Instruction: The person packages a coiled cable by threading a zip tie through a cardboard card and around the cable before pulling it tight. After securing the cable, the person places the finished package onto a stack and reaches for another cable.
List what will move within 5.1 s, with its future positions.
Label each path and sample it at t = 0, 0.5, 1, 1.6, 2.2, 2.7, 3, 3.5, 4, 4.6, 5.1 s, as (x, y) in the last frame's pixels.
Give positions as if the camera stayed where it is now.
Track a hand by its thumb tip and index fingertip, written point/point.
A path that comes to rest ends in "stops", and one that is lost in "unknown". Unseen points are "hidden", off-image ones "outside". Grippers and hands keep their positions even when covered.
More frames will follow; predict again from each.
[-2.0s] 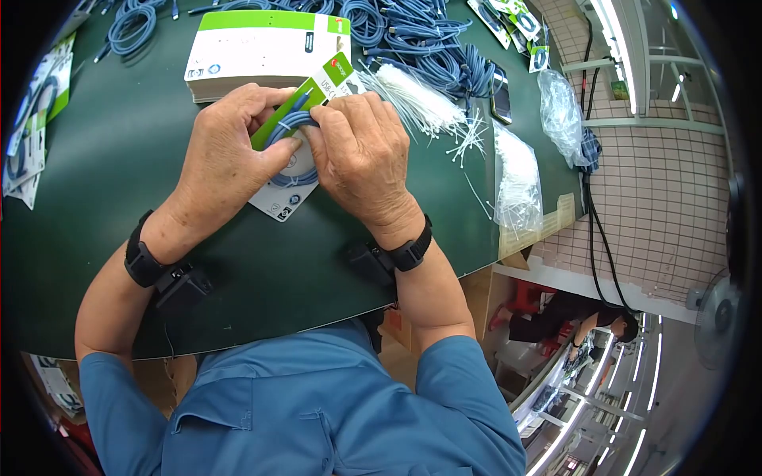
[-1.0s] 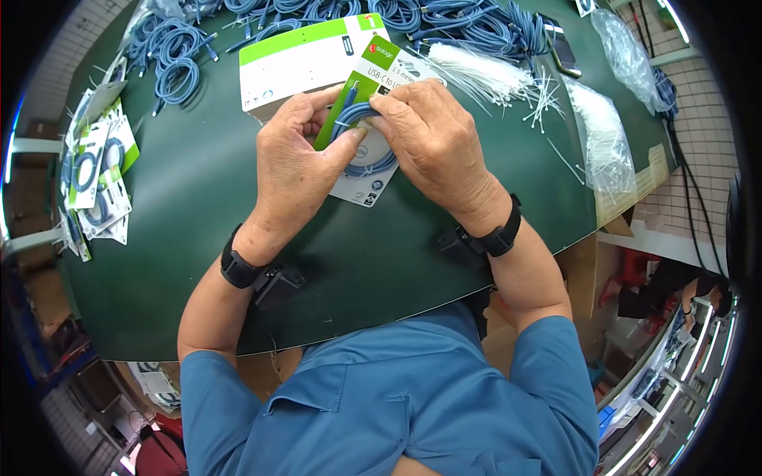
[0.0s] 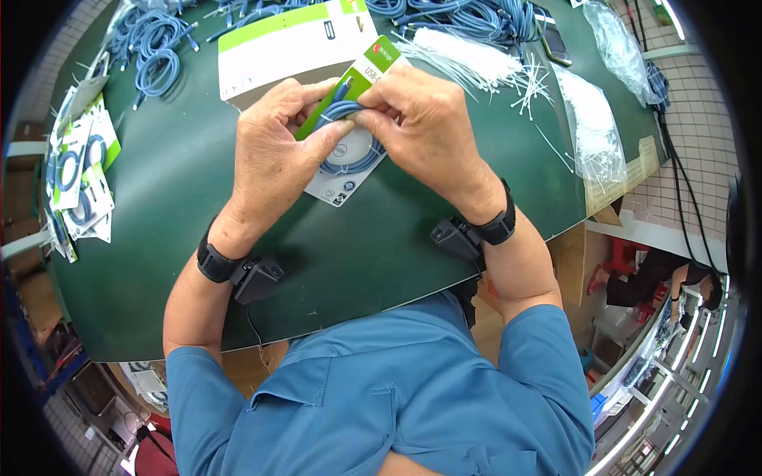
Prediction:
green and white cardboard card: (356, 124) (364, 123) (378, 141) (333, 79) (323, 87) (322, 92) (323, 90) (329, 96) (333, 93) (365, 143) (299, 73)
coiled blue cable: (349, 137) (347, 136) (369, 152) (342, 85) (333, 99) (330, 104) (329, 99) (333, 98) (347, 112) hidden hidden
white zip tie: hidden hidden hidden hidden hidden hidden hidden hidden hidden (454, 48) (427, 31)
left hand: (344, 126)/(339, 84) (337, 117)/(333, 76) (351, 141)/(360, 90) (307, 84)/(300, 56) (314, 89)/(309, 61) (314, 89)/(303, 67) (306, 84)/(303, 60) (301, 81)/(303, 60) (327, 100)/(325, 73) (361, 178)/(349, 129) (326, 110)/(307, 73)
right hand: (365, 112)/(366, 102) (420, 53)/(431, 27) (372, 154)/(354, 103) (376, 96)/(383, 71) (372, 112)/(376, 80) (353, 128)/(360, 90) (402, 72)/(403, 58) (440, 63)/(443, 57) (454, 59)/(455, 58) (450, 45)/(457, 43) (426, 45)/(422, 49)

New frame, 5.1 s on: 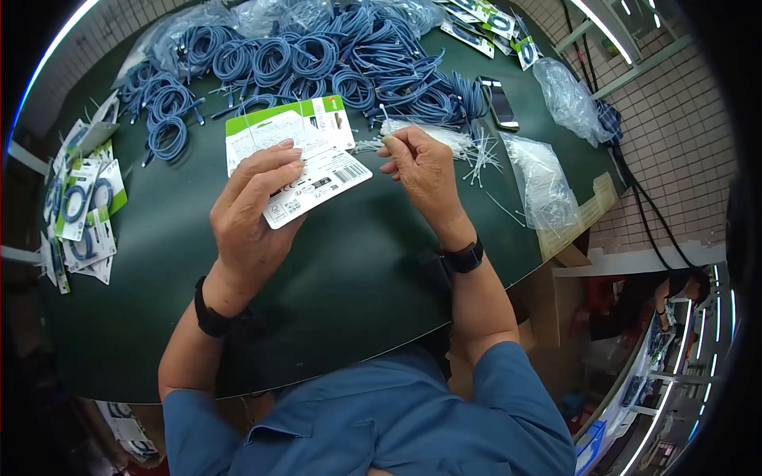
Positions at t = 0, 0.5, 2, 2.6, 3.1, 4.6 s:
green and white cardboard card: (298, 169) hidden (296, 175) (299, 178) (322, 226) (330, 229)
white zip tie: (388, 126) (382, 129) (381, 192) (364, 210) (385, 220) (320, 203)
right hand: (387, 139)/(385, 141) (386, 142)/(384, 141) (347, 199)/(352, 189) (340, 209)/(343, 198) (363, 248)/(363, 233) (347, 204)/(326, 204)

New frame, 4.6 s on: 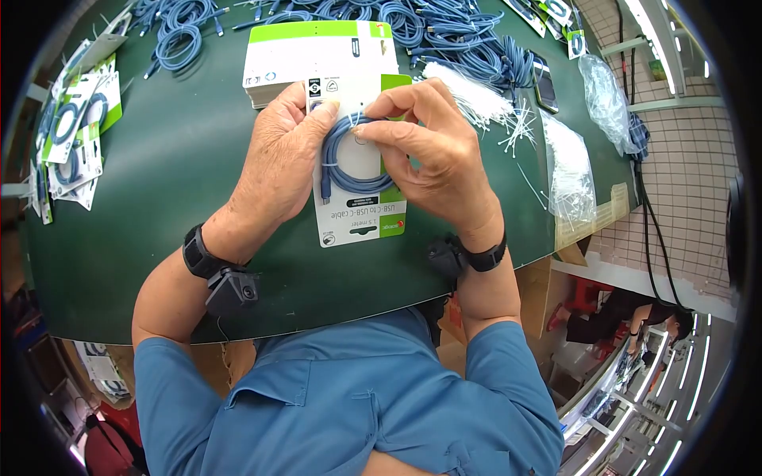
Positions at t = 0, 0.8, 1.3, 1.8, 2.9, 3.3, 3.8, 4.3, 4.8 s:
green and white cardboard card: (361, 162) (359, 165) (369, 148) (356, 124) (359, 128) (365, 145) (370, 158) stops
coiled blue cable: (358, 156) (359, 160) (373, 147) (363, 123) (364, 126) (368, 142) (374, 156) (376, 160) (373, 154)
white zip tie: (356, 129) (357, 136) (376, 130) (366, 129) (367, 135) (383, 146) (392, 132) (400, 101) (390, 124)
left hand: (332, 99)/(351, 88) (340, 108)/(356, 98) (373, 132)/(370, 90) (347, 104)/(352, 76) (343, 106)/(352, 78) (354, 117)/(361, 90) (368, 134)/(370, 98) (370, 137)/(375, 103) (365, 132)/(369, 97)
right hand: (386, 137)/(366, 131) (367, 146)/(367, 137) (376, 129)/(394, 123) (360, 159)/(382, 157) (351, 188)/(386, 179) (359, 158)/(387, 153) (374, 144)/(390, 128) (396, 109)/(399, 97) (389, 139)/(385, 130)

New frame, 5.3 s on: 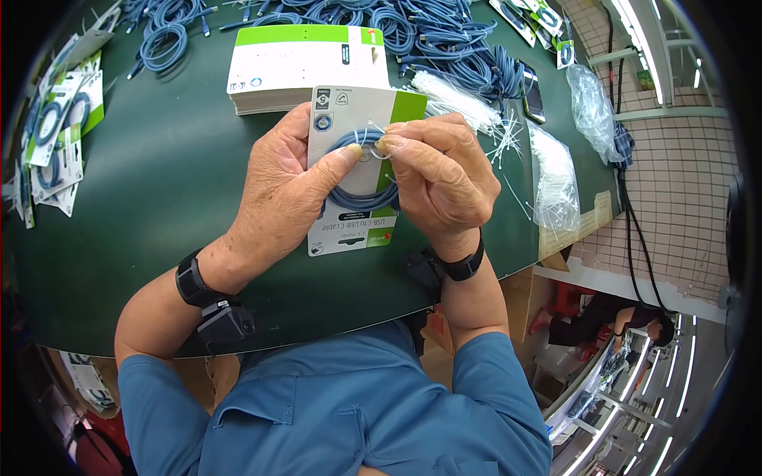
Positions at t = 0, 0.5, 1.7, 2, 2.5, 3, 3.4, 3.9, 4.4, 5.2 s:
green and white cardboard card: (360, 171) (360, 172) (355, 175) (357, 177) (375, 183) (385, 192) (385, 191) (379, 197) (349, 192) (380, 128)
coiled blue cable: (363, 170) (363, 170) (359, 174) (361, 177) (379, 189) (387, 197) (386, 198) (380, 207) (350, 191) (380, 128)
white zip tie: (381, 140) (377, 143) (373, 143) (375, 147) (385, 159) (392, 172) (388, 165) (368, 170) (357, 156) (380, 83)
left hand: (356, 149)/(360, 109) (357, 150)/(362, 114) (354, 153)/(358, 118) (355, 156)/(359, 122) (370, 170)/(373, 125) (375, 180)/(378, 128) (374, 180)/(377, 131) (383, 189)/(376, 129) (359, 145)/(351, 123) (366, 181)/(385, 154)
right hand: (384, 145)/(391, 138) (380, 144)/(386, 141) (374, 140)/(375, 133) (379, 141)/(373, 128) (412, 106)/(398, 105) (412, 129)/(385, 134) (404, 135)/(393, 137) (370, 143)/(390, 136) (411, 95)/(416, 96) (415, 108)/(384, 92)

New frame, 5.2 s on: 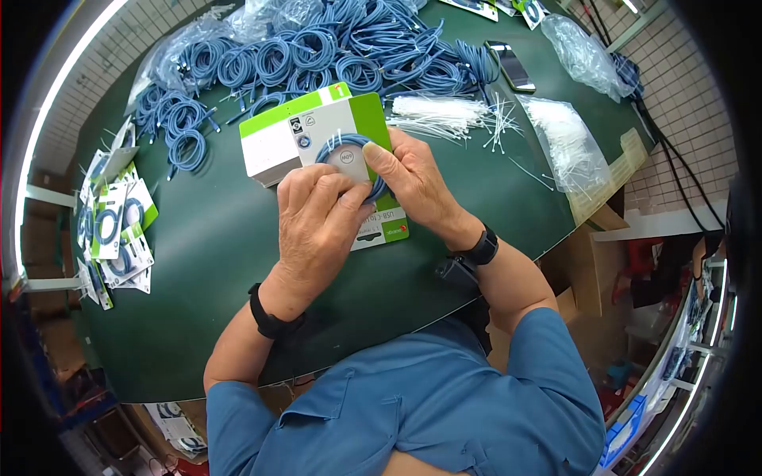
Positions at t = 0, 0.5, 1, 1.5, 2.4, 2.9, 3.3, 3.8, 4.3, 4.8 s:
green and white cardboard card: (354, 169) (349, 167) (354, 186) (345, 239) (347, 221) (320, 236) (301, 233) (316, 222) (353, 226) (370, 248)
coiled blue cable: (354, 169) (349, 169) (353, 191) hidden hidden (312, 253) (294, 245) (308, 232) (350, 236) (370, 254)
left hand: (362, 211)/(363, 187) (356, 205)/(357, 187) (315, 187)/(307, 175) (295, 265)/(283, 256) (309, 235)/(300, 233) (280, 289)/(239, 295) (271, 320)/(242, 300) (272, 307)/(253, 291) (317, 316)/(308, 297) (338, 322)/(336, 292)
right hand: (366, 147)/(350, 140) (361, 153)/(355, 145) (349, 186)/(340, 168) (329, 253)/(319, 236) (320, 259)/(315, 238) (311, 308)/(290, 275) (292, 255)/(287, 234) (312, 235)/(288, 211) (354, 252)/(332, 232) (379, 281)/(352, 262)

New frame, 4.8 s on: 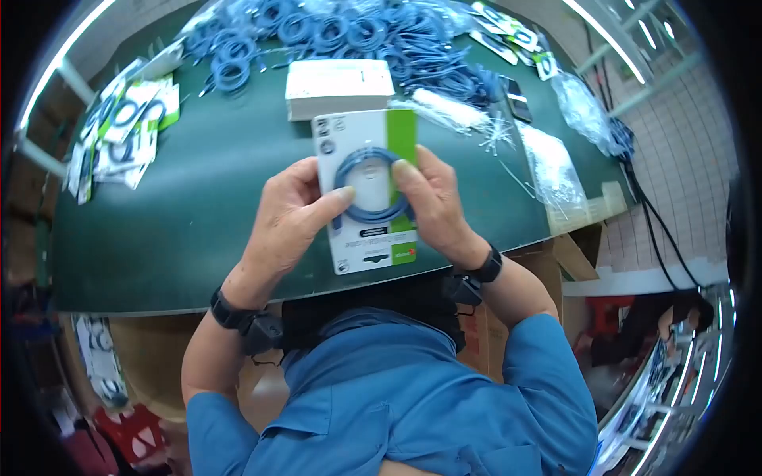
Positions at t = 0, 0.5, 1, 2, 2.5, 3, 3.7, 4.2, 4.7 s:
green and white cardboard card: (368, 190) (313, 143) (311, 128) (364, 159) (270, 120) (110, 113) stops
coiled blue cable: (371, 186) (319, 138) (316, 114) (369, 152) (265, 111) (108, 113) stops
coiled blue cable: (230, 74) (230, 74) (230, 74) (230, 74) (230, 74) (230, 74) (233, 71) (214, 63) (339, 118)
left hand: (343, 194)/(346, 175) (344, 115)/(346, 112) (362, 96)/(346, 95) (378, 165)/(372, 171) (242, 131)/(249, 120) (117, 95)/(126, 99) (249, 83)/(239, 70) (225, 67)/(215, 71) (326, 119)/(344, 104)
right hand: (391, 163)/(368, 155) (379, 118)/(372, 111) (414, 104)/(401, 101) (394, 116)/(381, 123) (412, 105)/(399, 121) (377, 126)/(377, 140) (361, 149)/(362, 159) (364, 146)/(365, 156) (392, 89)/(368, 94)

